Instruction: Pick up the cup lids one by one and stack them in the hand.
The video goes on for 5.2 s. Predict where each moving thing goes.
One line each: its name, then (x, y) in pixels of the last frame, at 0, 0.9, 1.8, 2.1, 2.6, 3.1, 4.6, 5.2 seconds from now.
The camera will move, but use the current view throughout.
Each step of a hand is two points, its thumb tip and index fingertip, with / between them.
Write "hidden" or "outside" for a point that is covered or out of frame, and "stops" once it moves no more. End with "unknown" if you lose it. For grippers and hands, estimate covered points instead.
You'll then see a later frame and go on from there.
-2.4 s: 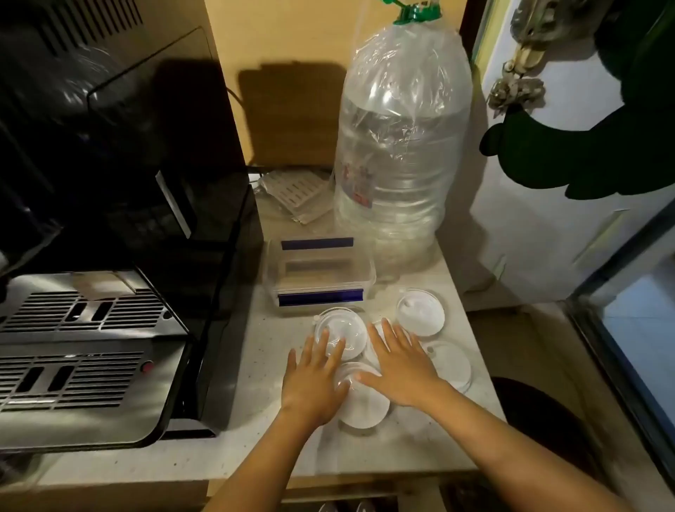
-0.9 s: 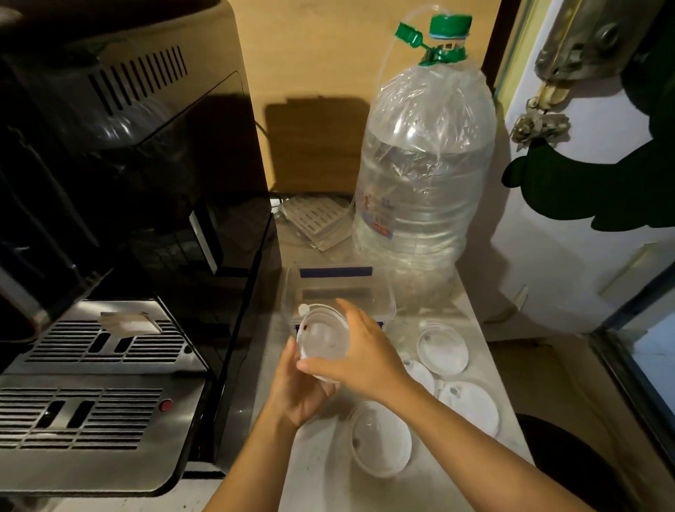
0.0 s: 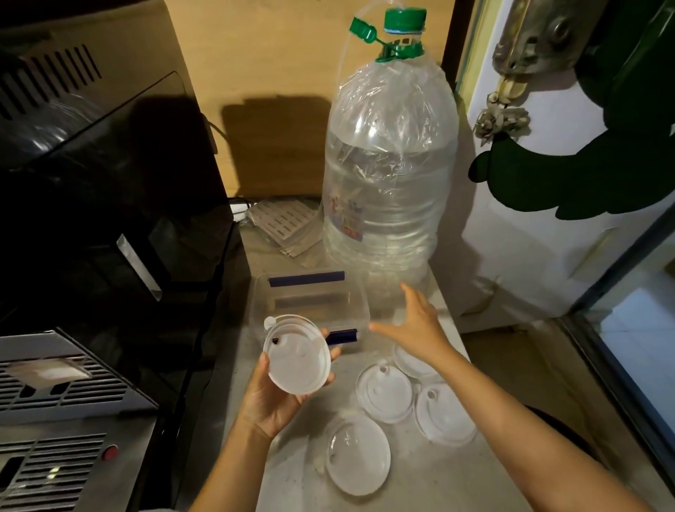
white plastic cup lid: (297, 356) (311, 346) hidden hidden hidden hidden hidden hidden
white plastic cup lid: (418, 358) (418, 325) (330, 318) (328, 320) (320, 351) (290, 403) hidden hidden
white plastic cup lid: (358, 454) (358, 454) (358, 454) (358, 454) (358, 454) (358, 454) (334, 336) (329, 341)
left hand: (295, 337)/(326, 324) (285, 355)/(328, 322) (315, 329)/(348, 307) (316, 330)/(347, 309) (306, 363)/(331, 333) (272, 397)/(301, 369) (314, 361)/(335, 319) (328, 356)/(343, 321)
right hand: (365, 324)/(398, 277) (391, 332)/(426, 299) (297, 340)/(331, 278) (291, 346)/(321, 289) (300, 367)/(319, 311) (335, 474)/(336, 378) (307, 359)/(323, 300) (305, 366)/(321, 304)

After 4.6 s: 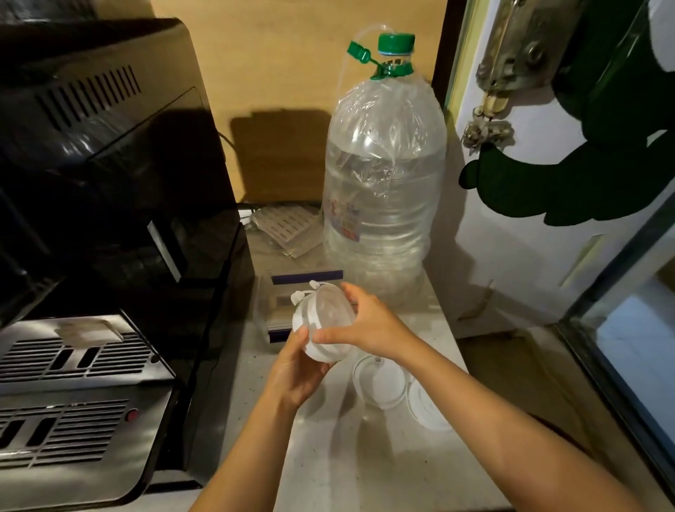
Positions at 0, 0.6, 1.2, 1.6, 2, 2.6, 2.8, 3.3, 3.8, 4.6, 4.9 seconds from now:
white plastic cup lid: (331, 319) (327, 323) (325, 325) (325, 338) (323, 342) (317, 337) (324, 330) hidden hidden hidden hidden
white plastic cup lid: (380, 380) (380, 380) (380, 380) (380, 380) (376, 374) (376, 329) (363, 302) (341, 284) (334, 294) (344, 305) (345, 309)
left hand: (314, 332)/(332, 304) (326, 330)/(340, 307) (322, 334)/(330, 307) (322, 339)/(324, 321) (318, 343)/(324, 326) (308, 341)/(321, 328) (315, 327)/(327, 318) (322, 295)/(342, 286) (313, 294)/(342, 284) (327, 309)/(352, 290) (337, 316)/(357, 295)
right hand: (307, 336)/(322, 287) (305, 344)/(321, 293) (351, 354)/(356, 299) (350, 391)/(384, 351) (349, 388)/(381, 352) (359, 342)/(385, 304) (357, 308)/(368, 277) (357, 267)/(332, 262) (353, 275)/(339, 267) (361, 287)/(349, 283) (362, 289)/(351, 284)

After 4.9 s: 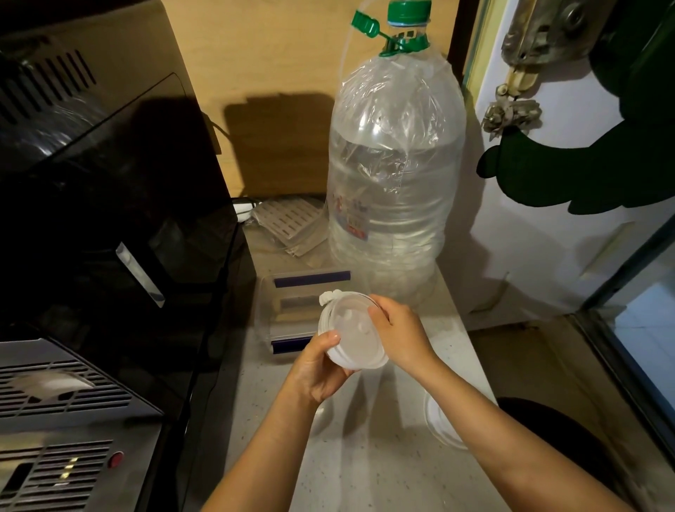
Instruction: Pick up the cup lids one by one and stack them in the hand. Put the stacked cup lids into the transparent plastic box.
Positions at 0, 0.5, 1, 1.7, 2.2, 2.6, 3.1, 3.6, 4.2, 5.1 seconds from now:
white plastic cup lid: (354, 330) (359, 336) (362, 352) (385, 377) (384, 374) (387, 362) hidden hidden hidden hidden
white plastic cup lid: (454, 421) (454, 421) (454, 421) (458, 416) (453, 394) (451, 345) (400, 339) (372, 335) (342, 325) (320, 282)
left hand: (345, 344)/(367, 310) (356, 348)/(375, 313) (353, 361)/(375, 330) (374, 378)/(390, 350) (372, 374)/(385, 346) (377, 359)/(388, 334) (374, 351)/(391, 325) (358, 348)/(376, 320) (334, 338)/(353, 305) (332, 301)/(331, 268)
right hand: (373, 300)/(360, 293) (374, 301)/(365, 287) (377, 321)/(371, 303) (433, 443)/(450, 372) (431, 406)/(452, 355) (448, 323)/(428, 319) (412, 305)/(380, 305) (392, 300)/(387, 320) (363, 292)/(352, 299) (331, 265)/(321, 255)

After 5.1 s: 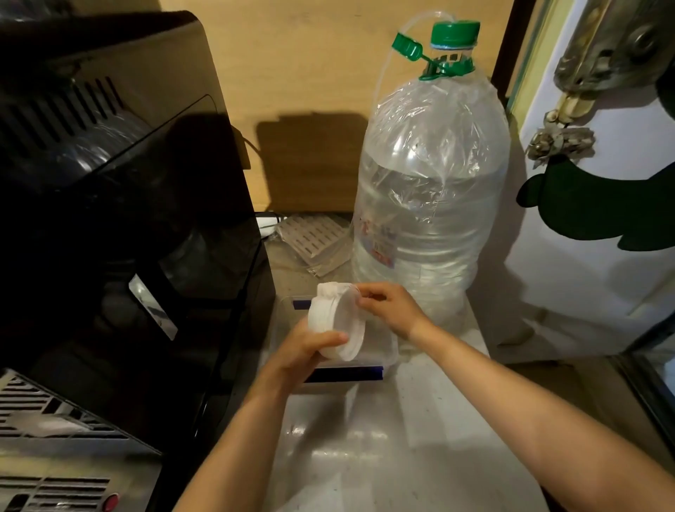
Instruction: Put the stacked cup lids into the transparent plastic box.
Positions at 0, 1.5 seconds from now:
white plastic cup lid: (342, 322) (337, 338)
left hand: (354, 342)/(354, 301) (333, 357)/(334, 305)
right hand: (353, 296)/(344, 284) (345, 335)/(345, 321)

